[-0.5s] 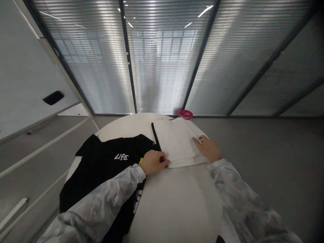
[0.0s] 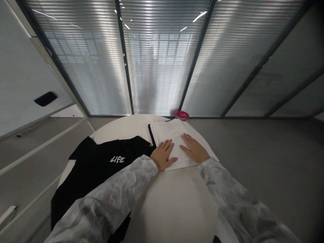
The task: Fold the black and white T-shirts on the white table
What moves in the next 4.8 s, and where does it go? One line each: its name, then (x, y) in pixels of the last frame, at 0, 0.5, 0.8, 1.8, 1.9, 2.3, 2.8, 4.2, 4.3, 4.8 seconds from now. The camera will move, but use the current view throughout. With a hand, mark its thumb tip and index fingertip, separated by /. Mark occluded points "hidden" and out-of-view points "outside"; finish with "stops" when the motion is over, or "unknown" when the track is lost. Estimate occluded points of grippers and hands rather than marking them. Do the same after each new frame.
black printed T-shirt: (97, 180) (97, 180) (97, 180) (97, 180) (97, 180) (97, 180) (103, 195) (120, 163) (120, 164) (124, 163)
left hand: (178, 159)/(175, 144) (173, 139)/(172, 134) (170, 131)/(167, 124) (154, 146)/(150, 133) (146, 158)/(144, 143) (110, 177)/(110, 162) (108, 151)/(105, 144) (118, 153)/(117, 142) (121, 160)/(122, 147) (125, 194)/(133, 170)
right hand: (181, 145)/(180, 135) (184, 134)/(183, 127) (171, 129)/(171, 123) (176, 147)/(174, 136) (174, 144)/(173, 134) (169, 139)/(168, 131) (140, 148)/(142, 145) (151, 144)/(148, 138) (150, 149)/(144, 144) (169, 160)/(163, 161)

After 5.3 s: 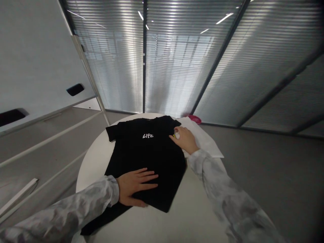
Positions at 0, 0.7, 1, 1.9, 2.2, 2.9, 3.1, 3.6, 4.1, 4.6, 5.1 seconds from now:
black printed T-shirt: (143, 163) (144, 165) (146, 168) (146, 168) (146, 167) (144, 163) (145, 162) (146, 158) (146, 158) (146, 156) (148, 160)
left hand: (144, 207)/(159, 186) (144, 212)/(160, 195) (147, 200)/(158, 195) (117, 129)/(110, 128) (114, 126)/(112, 127) (128, 123)/(124, 120) (126, 123)/(122, 120) (124, 117)/(123, 118) (125, 118)/(124, 119) (139, 128)/(137, 122) (155, 159)/(156, 146)
right hand: (172, 137)/(174, 133) (182, 155)/(180, 150) (171, 200)/(172, 200) (183, 129)/(189, 129) (184, 123)/(185, 125) (173, 120)/(176, 119) (170, 119)/(172, 120) (175, 114)/(176, 115) (177, 122)/(178, 123) (182, 124)/(186, 123) (174, 151)/(178, 153)

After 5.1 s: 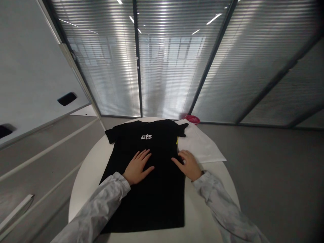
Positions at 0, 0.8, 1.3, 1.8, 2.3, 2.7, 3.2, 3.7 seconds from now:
left hand: (154, 168)/(154, 153) (152, 168)/(152, 157) (151, 170)/(152, 158) (151, 178)/(154, 160) (138, 161)/(135, 148) (136, 162)/(131, 149) stops
right hand: (173, 158)/(177, 160) (187, 187)/(183, 174) (190, 208)/(202, 220) (171, 192)/(164, 175) unknown

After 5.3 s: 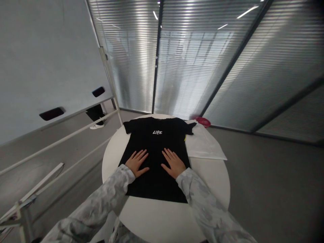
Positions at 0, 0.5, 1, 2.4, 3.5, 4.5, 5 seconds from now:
black printed T-shirt: (155, 157) (153, 158) (153, 157) (156, 160) (161, 161) (159, 156) (160, 158)
left hand: (147, 169)/(149, 155) (132, 122)/(129, 124) (139, 119)/(137, 119) (127, 165)/(128, 163) (146, 176)/(144, 175) (144, 179)/(147, 165) (145, 182)/(148, 172)
right hand: (163, 164)/(162, 152) (168, 170)/(165, 158) (169, 168)/(166, 157) (157, 116)/(158, 116) (155, 123)/(156, 118) (148, 123)/(149, 116) (155, 127)/(156, 122)

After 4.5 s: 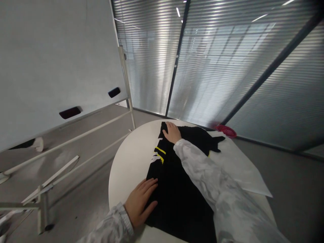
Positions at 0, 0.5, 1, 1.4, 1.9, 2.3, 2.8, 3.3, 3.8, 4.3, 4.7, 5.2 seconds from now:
black printed T-shirt: (176, 178) (177, 180) (180, 180) (182, 179) (175, 176) (177, 179) (176, 178) (173, 177) (172, 175) (170, 169) (171, 167) (169, 169)
left hand: (155, 206)/(161, 187) (157, 211)/(161, 197) (164, 170)/(165, 165) (165, 162)/(165, 158) (171, 139)/(166, 136) (175, 134)/(172, 133) (179, 124)/(177, 125) (176, 129)/(174, 128) (173, 128)/(170, 128) (170, 127)/(169, 127) (170, 124)/(168, 124) (165, 127)/(162, 128)
right hand: (163, 131)/(165, 123) (171, 136)/(172, 130) unknown

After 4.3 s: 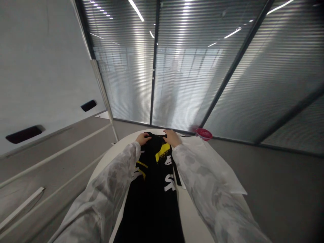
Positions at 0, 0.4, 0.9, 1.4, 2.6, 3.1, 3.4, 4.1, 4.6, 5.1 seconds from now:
black printed T-shirt: (153, 186) (155, 182) (153, 185) (153, 191) (148, 219) (146, 209) (145, 182) (145, 190) (147, 198) (147, 198)
left hand: (151, 138)/(150, 138) (151, 134)/(149, 135) (146, 138)/(144, 139) (146, 188)/(149, 175) outside (122, 205)/(125, 194) (127, 160)/(125, 163) (124, 179)/(119, 176) (126, 182)/(123, 177) (125, 227)/(120, 213)
right hand: (165, 137)/(164, 133) (170, 133)/(169, 132) (153, 162)/(156, 150) (163, 221)/(161, 193) outside (161, 200)/(159, 189) (152, 159)/(155, 156) (159, 180)/(161, 170) (171, 205)/(171, 193) (174, 227)/(174, 211)

